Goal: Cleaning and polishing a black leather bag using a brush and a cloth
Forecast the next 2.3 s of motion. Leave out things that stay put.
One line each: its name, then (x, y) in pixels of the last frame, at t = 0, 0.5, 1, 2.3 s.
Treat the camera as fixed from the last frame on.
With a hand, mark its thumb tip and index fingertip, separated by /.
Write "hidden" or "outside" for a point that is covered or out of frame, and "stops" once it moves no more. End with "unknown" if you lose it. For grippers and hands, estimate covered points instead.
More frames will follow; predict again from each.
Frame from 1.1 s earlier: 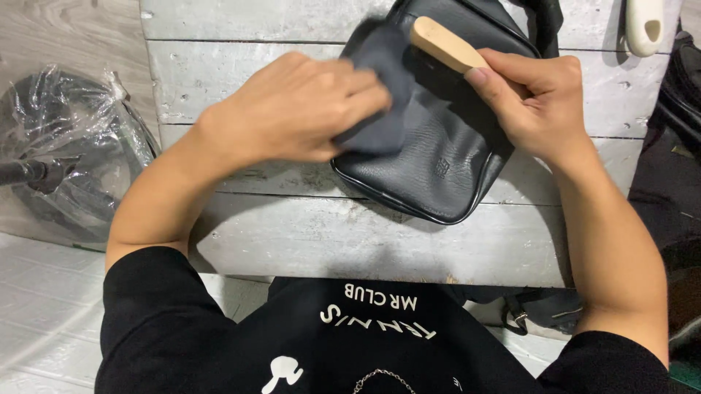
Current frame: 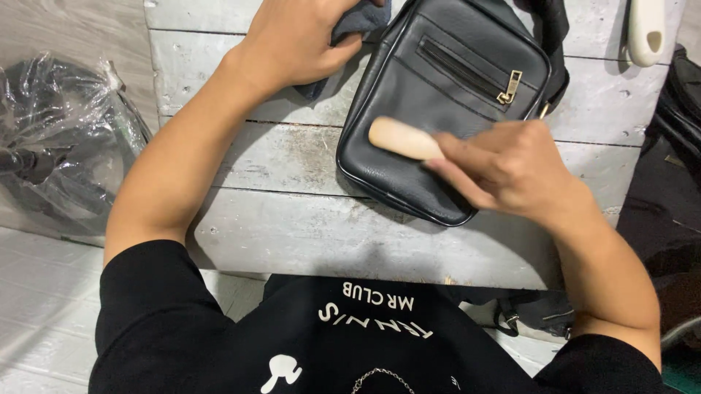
wooden brush: (422, 147) (418, 120) (489, 46) (460, 118)
dark grey cloth: hidden hidden (363, 31) (356, 65)
black leather bag: (444, 107) (444, 107) (444, 107) (439, 129)
right hand: (442, 149)/(444, 144) (429, 139)/(435, 141) (510, 81)/(503, 114) (462, 151)/(507, 161)

